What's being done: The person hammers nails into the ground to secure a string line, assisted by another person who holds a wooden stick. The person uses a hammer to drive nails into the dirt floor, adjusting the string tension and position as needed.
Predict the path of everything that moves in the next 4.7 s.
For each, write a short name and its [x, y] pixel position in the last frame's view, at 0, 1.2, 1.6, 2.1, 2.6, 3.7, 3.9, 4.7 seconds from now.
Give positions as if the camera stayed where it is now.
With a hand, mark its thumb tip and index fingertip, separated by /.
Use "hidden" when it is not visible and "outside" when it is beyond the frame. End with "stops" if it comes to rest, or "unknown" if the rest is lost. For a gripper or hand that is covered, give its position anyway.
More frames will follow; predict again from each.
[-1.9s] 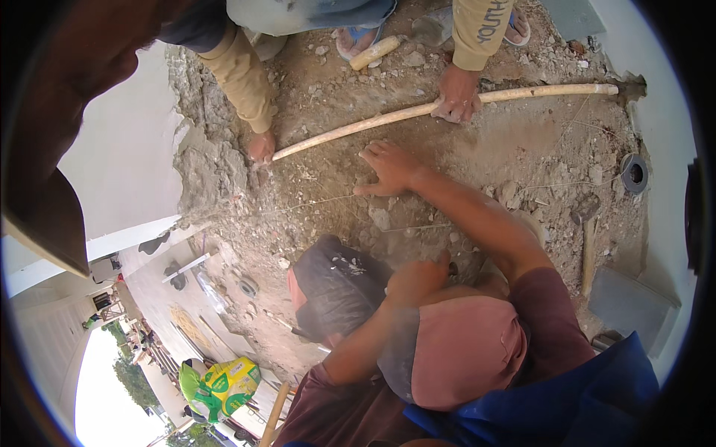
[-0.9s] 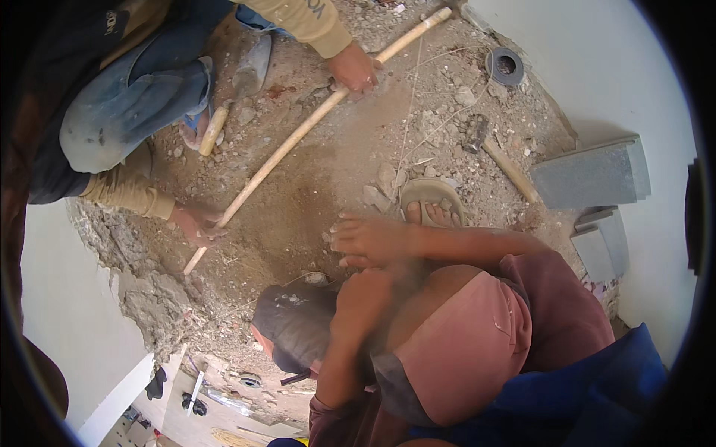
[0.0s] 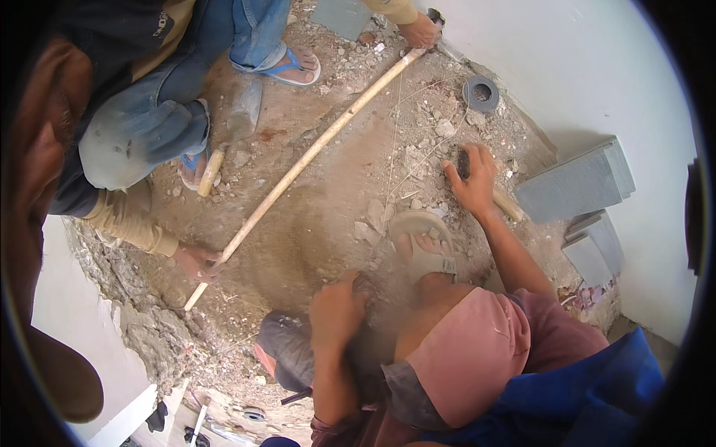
gray metal chisel: hidden [345, 279] [345, 269] [281, 257] [272, 246] [241, 285] [249, 285] [256, 307]
left hand: [367, 295]/[356, 276] [359, 283]/[353, 261] [359, 274]/[353, 254] [293, 251]/[281, 229] [280, 236]/[254, 218] [251, 272]/[228, 260] [257, 274]/[235, 257] [261, 296]/[251, 288]
right hand: [447, 163]/[462, 147] [390, 178]/[386, 162] [336, 155]/[334, 123] [334, 160]/[333, 122] [337, 160]/[336, 121] [337, 163]/[335, 124] [340, 162]/[337, 123] [374, 150]/[372, 126]

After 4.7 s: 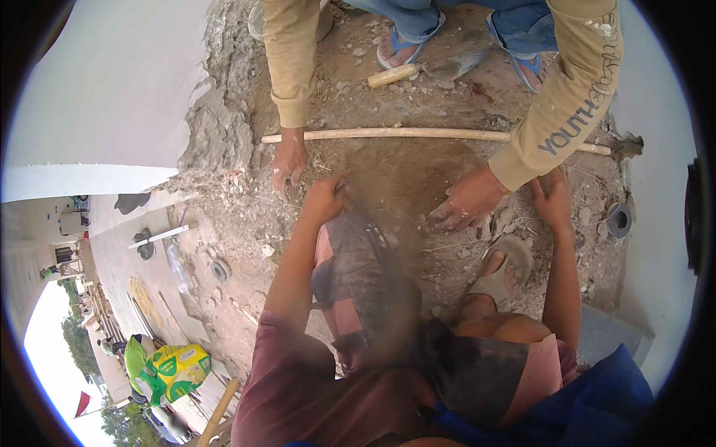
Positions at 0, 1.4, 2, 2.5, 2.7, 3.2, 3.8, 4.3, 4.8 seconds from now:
left hand: [349, 188]/[347, 175] [340, 225]/[336, 221] [336, 235]/[330, 228] [335, 228]/[329, 220] [334, 229]/[328, 221] [334, 226]/[328, 217] [334, 223]/[327, 212] [330, 222]/[323, 212] [323, 221]/[315, 209]
right hand: [534, 178]/[545, 163] [565, 268]/[579, 266] [433, 250]/[445, 214] [465, 220]/[490, 192] [455, 239]/[477, 210] [460, 234]/[475, 209] [444, 253]/[447, 233] [450, 259]/[446, 243] [452, 266]/[448, 252]

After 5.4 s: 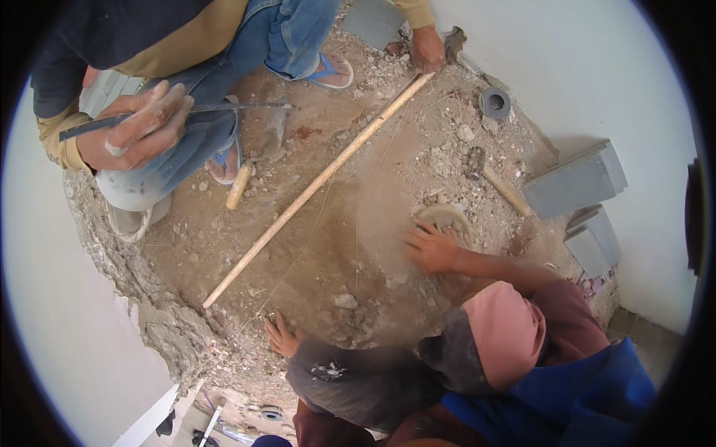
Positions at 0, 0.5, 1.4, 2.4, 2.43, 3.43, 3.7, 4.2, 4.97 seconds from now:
left hand: [293, 320]/[277, 313] [294, 317]/[280, 309] [298, 315]/[287, 307] [301, 313]/[287, 307] [304, 314]/[290, 308] [268, 340]/[258, 341] [262, 320]/[239, 316] [257, 345]/[243, 360] [245, 342]/[228, 354]
right hand: [413, 259]/[406, 249] [409, 247]/[404, 235] [416, 274]/[417, 251] [408, 265]/[404, 238] stops

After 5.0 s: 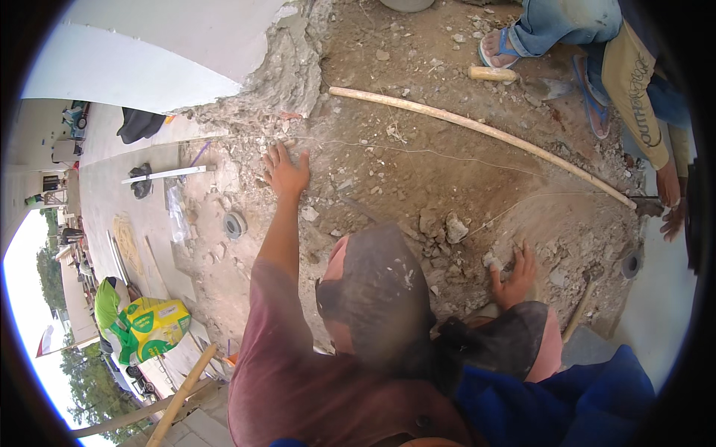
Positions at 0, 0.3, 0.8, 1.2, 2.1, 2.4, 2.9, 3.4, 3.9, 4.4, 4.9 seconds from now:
thin white string line: [414, 151] [414, 151] [414, 151] [414, 151] [414, 151] [414, 151] [414, 151] [413, 162] [416, 163] [438, 154] [443, 162]
left hand: [306, 153]/[277, 142] [306, 136]/[273, 126] [312, 154]/[296, 149] [297, 140]/[278, 135] [290, 141]/[270, 124] [290, 149]/[271, 153] [299, 158]/[282, 156] [300, 200]/[294, 189] [302, 159]/[300, 157] [302, 199]/[298, 201] [303, 140]/[300, 141]

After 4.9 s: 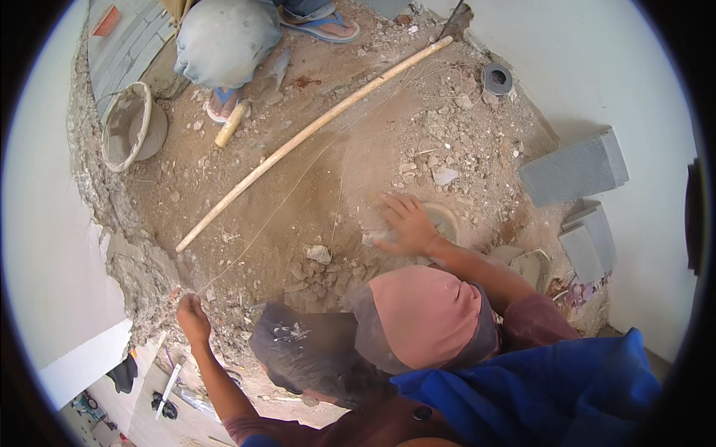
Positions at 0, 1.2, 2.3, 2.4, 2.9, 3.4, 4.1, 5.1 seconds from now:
white spirit level: [167, 391] [167, 391] [167, 391] [167, 391] [165, 392] [173, 400] [175, 406] [181, 396]
thin white string line: [268, 219] [216, 285] [264, 252] stops
left hand: [194, 298]/[195, 300] [250, 262]/[245, 254] [208, 277]/[199, 274] [186, 312]/[182, 311] [191, 353]/[176, 356] [207, 372]/[198, 373] [199, 395]/[194, 395] [215, 369]/[209, 373]
right hand: [378, 241]/[381, 209] [389, 222]/[387, 192] [390, 225]/[388, 197] [390, 225]/[389, 198] [400, 218]/[396, 193] stops

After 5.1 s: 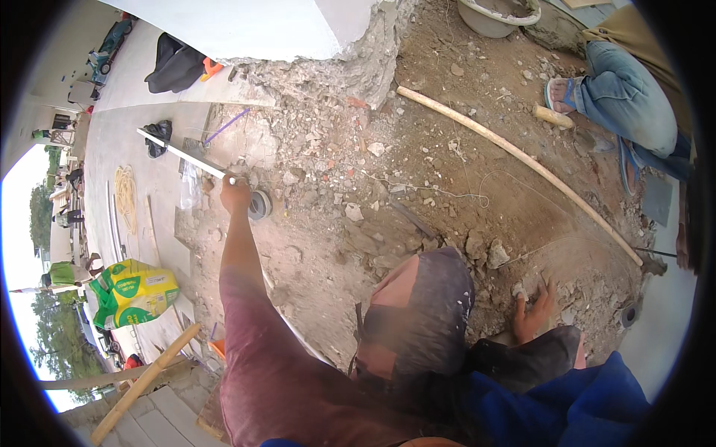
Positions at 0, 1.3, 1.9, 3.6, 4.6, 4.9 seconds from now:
white spirit level: [185, 156] [197, 148] stops
left hand: [243, 181]/[233, 176] [299, 138]/[280, 138] [320, 106]/[302, 110] [336, 131]/[330, 123] [401, 152]/[387, 142] [398, 154]/[378, 159]
right hand: [524, 295]/[541, 284] [515, 294]/[534, 284] [507, 297]/[529, 285] [512, 292]/[532, 282] stops

